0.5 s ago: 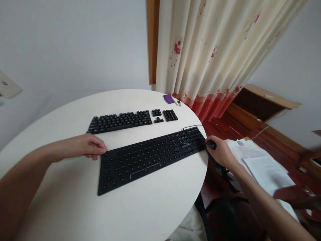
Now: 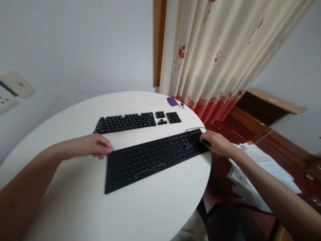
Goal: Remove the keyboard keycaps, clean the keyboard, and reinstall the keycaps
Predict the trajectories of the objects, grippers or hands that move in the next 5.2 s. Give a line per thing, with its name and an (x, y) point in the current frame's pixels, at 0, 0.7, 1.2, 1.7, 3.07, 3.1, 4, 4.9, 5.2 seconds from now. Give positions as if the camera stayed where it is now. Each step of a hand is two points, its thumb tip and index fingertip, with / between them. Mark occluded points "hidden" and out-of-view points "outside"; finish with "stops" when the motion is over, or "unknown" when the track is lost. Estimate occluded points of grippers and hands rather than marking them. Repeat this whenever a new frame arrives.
gray and yellow cleaning cloth: (207, 143) (218, 151) (220, 153) (224, 161) (214, 154) (211, 153) (188, 149) (146, 181) (143, 180)
left hand: (113, 151)/(109, 156) (111, 153)/(110, 156) (111, 153)/(110, 156) (111, 153)/(110, 156) (110, 154)/(110, 157) (110, 154)/(110, 157) (109, 156)/(110, 157) stops
right hand: (208, 144)/(201, 143) (211, 142)/(206, 141) (213, 139)/(210, 139) (215, 142)/(212, 141) (205, 136)/(202, 134) (201, 136)/(199, 134) (177, 132)/(174, 131) (129, 160)/(123, 161) (125, 161)/(119, 158)

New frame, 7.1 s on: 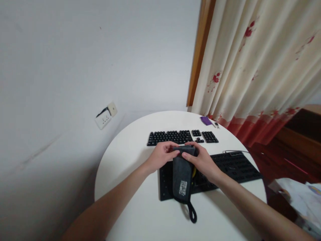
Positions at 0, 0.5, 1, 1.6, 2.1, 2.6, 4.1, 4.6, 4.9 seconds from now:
black keyboard base: (213, 178) (213, 178) (213, 178) (213, 178) (213, 178) (205, 171) (196, 159) (194, 161) (194, 162)
gray and yellow cleaning cloth: (183, 175) (194, 140) (200, 110) (196, 121) stops
left hand: (181, 153)/(181, 149) (168, 136)/(168, 134) (159, 134)/(158, 129) (154, 132)/(155, 128) (146, 130)/(147, 126) (147, 132)/(147, 127) (165, 146)/(167, 148) (165, 150)/(164, 154) (159, 140)/(160, 141)
right hand: (182, 155)/(184, 147) (194, 133)/(194, 135) (197, 107)/(200, 106) (185, 113)/(188, 113) (230, 173)/(230, 151) (234, 180)/(245, 158) (224, 165)/(231, 151) (224, 165)/(231, 151) (220, 157)/(225, 146)

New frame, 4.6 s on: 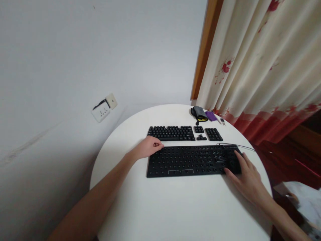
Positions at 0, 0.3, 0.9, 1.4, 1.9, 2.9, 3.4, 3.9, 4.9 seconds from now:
black keyboard base: (194, 160) (194, 161) (203, 160) stops
black Ctrl keycap: (148, 139) (148, 139) (148, 139) (147, 141) (145, 141) (150, 165) (150, 168) (150, 171) (149, 174)
black Windows keycap: (152, 139) (152, 139) (152, 139) (150, 141) (156, 147) (171, 161) (168, 165) (167, 166) (157, 174)
left hand: (163, 146)/(162, 150) (157, 136)/(158, 137) (147, 139)/(146, 140) (145, 142)/(147, 141) (145, 144)/(146, 143) (151, 171)/(156, 170) (151, 174)/(156, 173) (149, 174)/(154, 173) (150, 180)/(151, 172)
right hand: (227, 166)/(236, 151) (223, 158)/(229, 146) (162, 142)/(160, 142) (152, 141)/(152, 143) (148, 143)/(148, 145) (170, 163)/(169, 163) (167, 167)/(165, 166) (167, 169)/(166, 168) (161, 175)/(157, 176)

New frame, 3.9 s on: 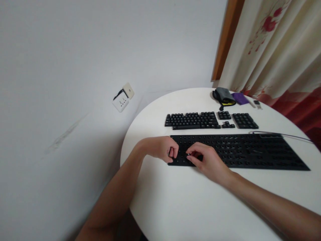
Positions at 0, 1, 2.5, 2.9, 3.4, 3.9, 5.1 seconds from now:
black Windows keycap: (189, 155) (178, 162) stops
left hand: (170, 161)/(174, 160) (171, 166)/(171, 159) (172, 163)/(168, 154) (171, 162)/(170, 153) (170, 161)/(168, 152) (172, 161)/(169, 152) (174, 129)/(175, 128)
right hand: (188, 157)/(187, 156) (182, 163)/(178, 164) (179, 165)/(176, 166) (179, 166)/(177, 166) (180, 166)/(177, 165) (184, 163)/(177, 162) (191, 151)/(186, 153)

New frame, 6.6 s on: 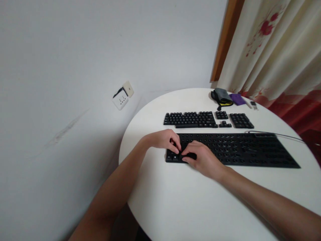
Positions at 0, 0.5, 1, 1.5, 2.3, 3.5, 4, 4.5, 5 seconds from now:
long black spacebar keycap: (187, 126) (187, 126) (187, 126) (187, 126) (187, 126) (199, 153) (201, 155) (200, 154) (202, 145)
left hand: (180, 155)/(182, 152) (180, 152)/(182, 152) (180, 152)/(180, 152) (181, 129)/(183, 129) (179, 129)/(179, 128) (192, 152)/(191, 148) (192, 155)/(191, 153) (193, 154)/(191, 153) (194, 141)/(192, 147)
right hand: (182, 159)/(181, 157) (183, 160)/(181, 161) (182, 161)/(182, 164) (183, 159)/(184, 162) (190, 149)/(188, 153) (212, 155)/(208, 158) (212, 158)/(210, 159) (213, 155)/(214, 160) (211, 147)/(216, 152)

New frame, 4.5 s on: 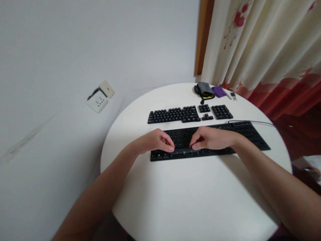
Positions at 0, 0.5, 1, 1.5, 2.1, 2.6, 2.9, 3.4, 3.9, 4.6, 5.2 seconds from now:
long black spacebar keycap: (182, 150) (183, 142) (183, 140) (182, 140) (182, 140) (181, 143) (181, 143) (182, 146) (183, 150) stops
left hand: (175, 151)/(173, 150) (175, 138)/(174, 144) (175, 136)/(172, 145) (175, 136)/(172, 146) (175, 136)/(170, 147) (175, 141)/(171, 149) (175, 142)/(171, 149) (175, 147)/(173, 148) (174, 153)/(174, 151) stops
right hand: (193, 149)/(195, 154) (190, 143)/(197, 146) (189, 135)/(194, 140) (189, 133)/(193, 138) (189, 134)/(193, 139) (190, 139)/(191, 142) (189, 140)/(190, 142) (192, 145)/(193, 146) (193, 151)/(191, 151) (195, 148)/(193, 149) (194, 151)/(192, 151)

